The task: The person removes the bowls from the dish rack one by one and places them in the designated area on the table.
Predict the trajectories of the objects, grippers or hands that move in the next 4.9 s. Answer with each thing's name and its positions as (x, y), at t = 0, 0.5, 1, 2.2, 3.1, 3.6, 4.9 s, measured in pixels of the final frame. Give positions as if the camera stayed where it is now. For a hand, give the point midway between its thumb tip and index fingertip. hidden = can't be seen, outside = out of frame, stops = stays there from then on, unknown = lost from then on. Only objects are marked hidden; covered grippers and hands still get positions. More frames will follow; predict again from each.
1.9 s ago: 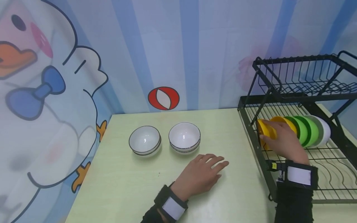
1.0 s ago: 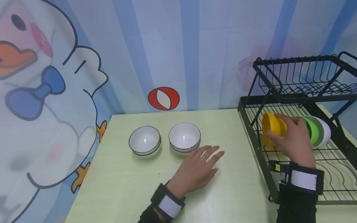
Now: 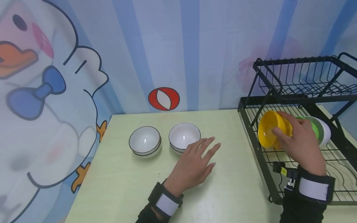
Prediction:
yellow plastic bowl: (271, 129) (261, 127) (249, 123) (230, 128) (221, 132) (221, 133) (220, 138)
left hand: (214, 151) (213, 150) (204, 142) (194, 141) (187, 138) (180, 135) (164, 129)
right hand: (270, 120) (263, 118) (254, 115) (235, 120) (226, 128) (224, 131) (228, 133)

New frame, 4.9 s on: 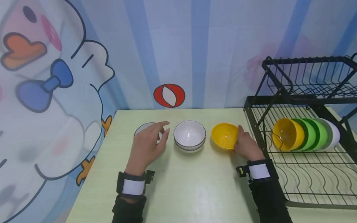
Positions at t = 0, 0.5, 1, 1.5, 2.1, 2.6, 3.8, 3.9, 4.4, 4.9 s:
left hand: (170, 126) (170, 127) (170, 127) (172, 128) (177, 130) (182, 132) (200, 143) (202, 144) (206, 149) (210, 152)
right hand: (233, 132) (233, 128) (246, 121) (267, 120) (284, 120) (296, 123) (292, 127) (290, 128) (285, 129) (280, 128)

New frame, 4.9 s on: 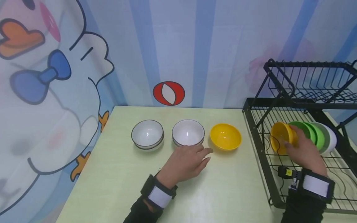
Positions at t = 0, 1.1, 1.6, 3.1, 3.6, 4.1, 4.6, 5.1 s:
yellow plastic bowl: (284, 138) (288, 135) (288, 136) (284, 133) (283, 131) (281, 128) (267, 123) (260, 125)
left hand: (208, 152) (213, 160) (214, 161) (215, 164) (216, 165) (216, 166) (210, 158) (208, 155)
right hand: (278, 131) (278, 132) (278, 133) (277, 129) (274, 128) (273, 125) (268, 121) (264, 124)

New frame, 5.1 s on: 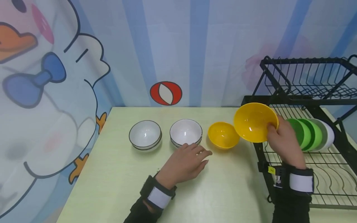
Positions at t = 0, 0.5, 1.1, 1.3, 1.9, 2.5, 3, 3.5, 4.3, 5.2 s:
yellow plastic bowl: (256, 123) (248, 122) (242, 123) (237, 121) (231, 123) (227, 127) (226, 128) (224, 130) (222, 131) (223, 135)
left hand: (206, 154) (206, 154) (203, 152) (201, 150) (194, 143) (189, 140) (183, 137) (172, 131) (152, 124) (135, 122)
right hand: (261, 121) (254, 118) (246, 116) (245, 116) (240, 117) (235, 118) (235, 121) (233, 123) (231, 126) (230, 128)

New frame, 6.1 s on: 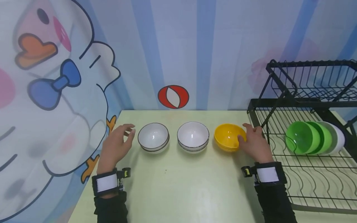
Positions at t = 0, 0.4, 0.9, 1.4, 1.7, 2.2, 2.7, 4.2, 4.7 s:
left hand: (138, 128) (137, 131) (137, 135) (138, 137) (138, 138) (140, 132) (127, 130) (128, 126) (134, 125)
right hand: (237, 129) (237, 127) (238, 123) (242, 120) (245, 119) (252, 116) (259, 115) (283, 115) (297, 118)

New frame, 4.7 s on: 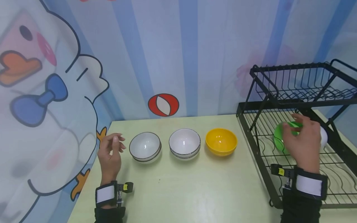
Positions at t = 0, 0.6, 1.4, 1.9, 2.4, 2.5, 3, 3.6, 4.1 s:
left hand: (124, 134) (127, 133) (133, 133) (143, 134) (149, 135) (151, 136) (158, 138) (166, 140) (175, 145)
right hand: (282, 118) (288, 120) (294, 122) (295, 123) (293, 125) (292, 125) (290, 126) (289, 127) (288, 128)

